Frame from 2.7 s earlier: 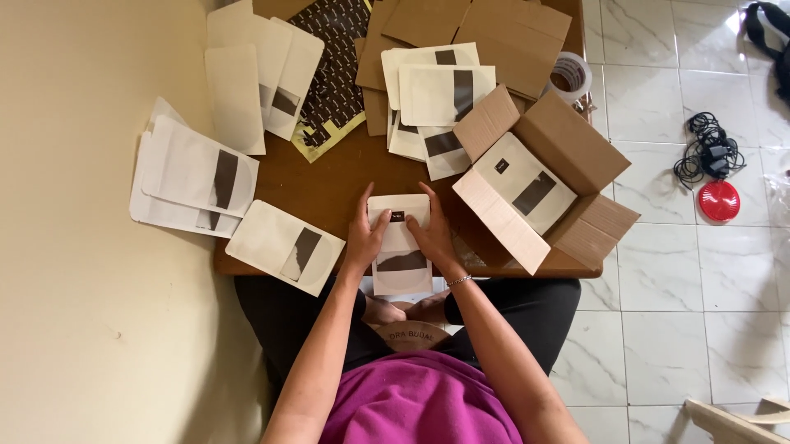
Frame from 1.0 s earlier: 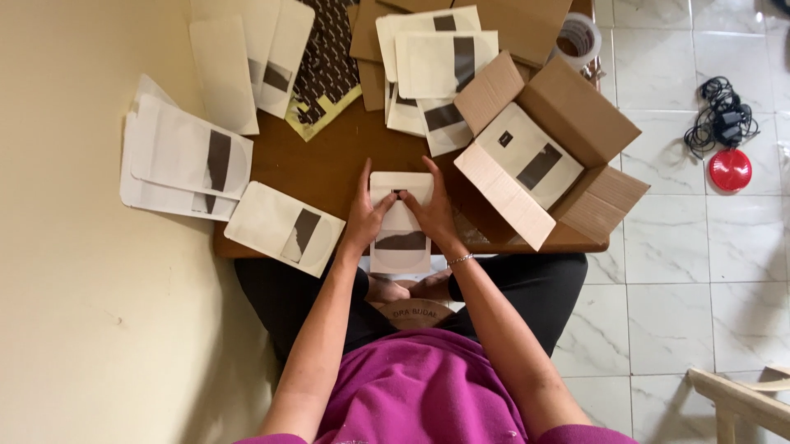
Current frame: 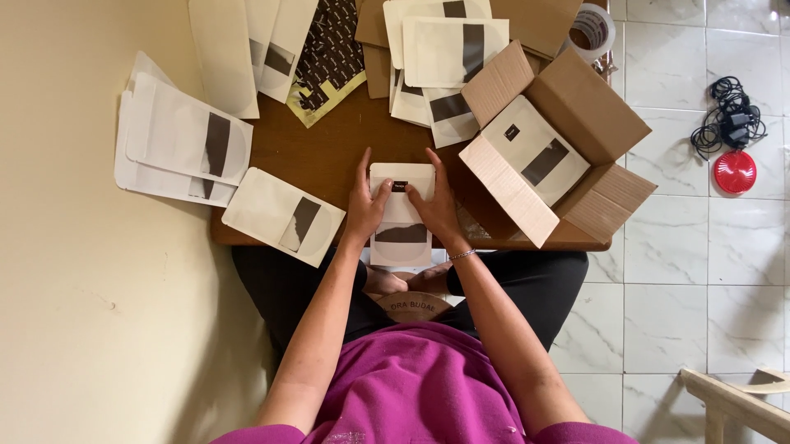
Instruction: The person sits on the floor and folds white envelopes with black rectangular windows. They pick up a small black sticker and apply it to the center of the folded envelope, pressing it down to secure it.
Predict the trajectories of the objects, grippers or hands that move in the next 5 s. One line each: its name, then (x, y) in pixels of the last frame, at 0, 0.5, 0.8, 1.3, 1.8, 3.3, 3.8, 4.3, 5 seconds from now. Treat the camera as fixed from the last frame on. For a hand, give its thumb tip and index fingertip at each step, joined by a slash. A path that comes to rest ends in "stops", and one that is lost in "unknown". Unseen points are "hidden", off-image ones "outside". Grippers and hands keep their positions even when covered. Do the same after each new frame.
right hand: (405, 185)/(426, 147) (405, 185)/(397, 187) (408, 180)/(397, 177) (410, 181)/(413, 155) (410, 178)/(429, 146) stops

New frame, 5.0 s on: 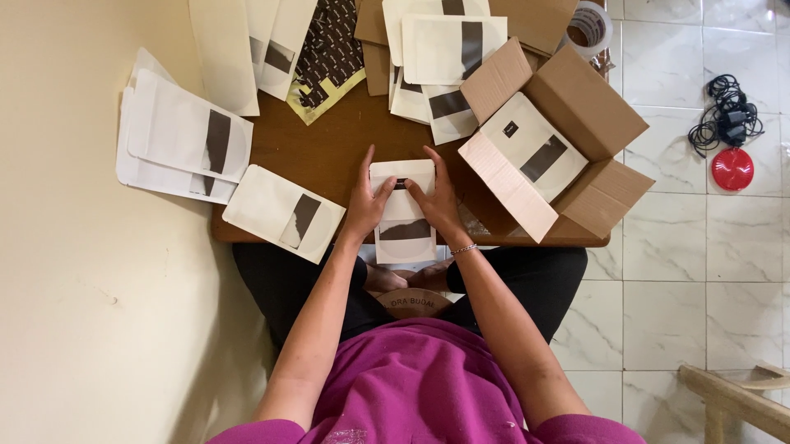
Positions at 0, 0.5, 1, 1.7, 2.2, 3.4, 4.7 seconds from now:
left hand: (396, 175)/(373, 143) (399, 178)/(374, 143) (398, 177)/(371, 143) (412, 179)/(400, 197) (403, 171)/(394, 192) (397, 177)/(388, 196) (408, 178)/(397, 194)
right hand: (406, 179)/(424, 142) (407, 181)/(427, 141) (408, 178)/(432, 141) (409, 177)/(428, 145) (405, 181)/(422, 147) (400, 182)/(408, 180) (409, 180)/(424, 149)

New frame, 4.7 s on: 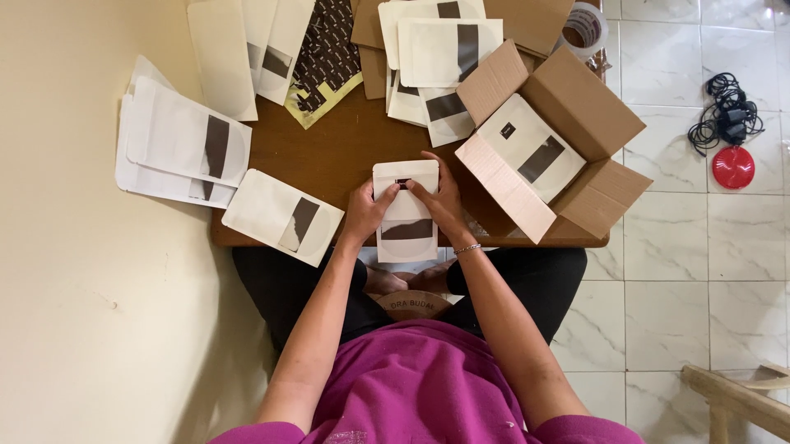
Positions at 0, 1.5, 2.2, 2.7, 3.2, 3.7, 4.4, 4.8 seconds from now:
white window envelope with black sticker: (406, 211) (406, 216) (404, 213) (404, 211) (406, 217) (404, 217) (387, 187) (398, 182)
left hand: (406, 181)/(395, 196) (405, 184)/(395, 191) (400, 180)/(394, 187) (398, 181)/(390, 182) (404, 194)/(395, 175) (395, 188)/(385, 154) (361, 163)/(368, 153) (404, 181)/(396, 191)
right hand: (406, 182)/(421, 152) (401, 188)/(414, 156) (401, 188)/(414, 155) (403, 187)/(415, 157) (404, 181)/(420, 149) (406, 181)/(419, 155) (404, 183)/(409, 171) (424, 170)/(417, 176)

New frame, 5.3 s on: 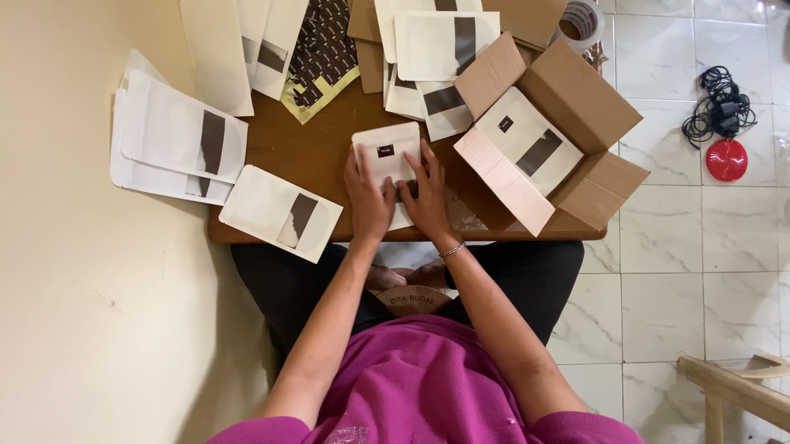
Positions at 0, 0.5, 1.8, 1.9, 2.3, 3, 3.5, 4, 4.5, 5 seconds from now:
white window envelope with black sticker: (393, 175) (391, 174) (390, 175) (389, 175) (388, 174) (393, 175) (395, 177) (396, 176) (403, 196) (402, 210)
left hand: (387, 180)/(360, 145) (391, 178)/(383, 150) (385, 171)/(366, 143) (385, 172)/(366, 144) (385, 172)/(369, 145) (387, 173)/(359, 146) (387, 176)/(371, 150) (383, 167)/(359, 142) (411, 158)/(393, 179) (380, 170)/(383, 193)
right hand: (401, 180)/(404, 152) (393, 183)/(380, 153) (401, 167)/(405, 133) (400, 167)/(399, 132) (389, 170)/(373, 139) (400, 168)/(415, 135) (411, 166)/(423, 137) (409, 166)/(413, 146) (414, 161)/(436, 138) (422, 163)/(422, 144)

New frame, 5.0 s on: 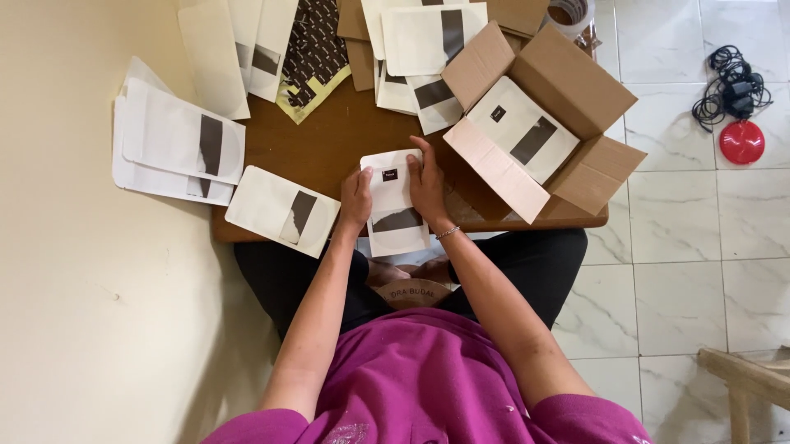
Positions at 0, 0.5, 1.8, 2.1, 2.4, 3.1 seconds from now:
left hand: (371, 163)/(377, 187) (384, 157)/(375, 187) (370, 166)/(372, 191) (383, 158)/(376, 187) (383, 163)/(377, 185) (388, 170)/(381, 184)
right hand: (412, 155)/(412, 136) (393, 162)/(409, 137) (403, 159)/(408, 140) (401, 162)/(409, 142) (404, 165)/(408, 142) (405, 169)/(407, 143)

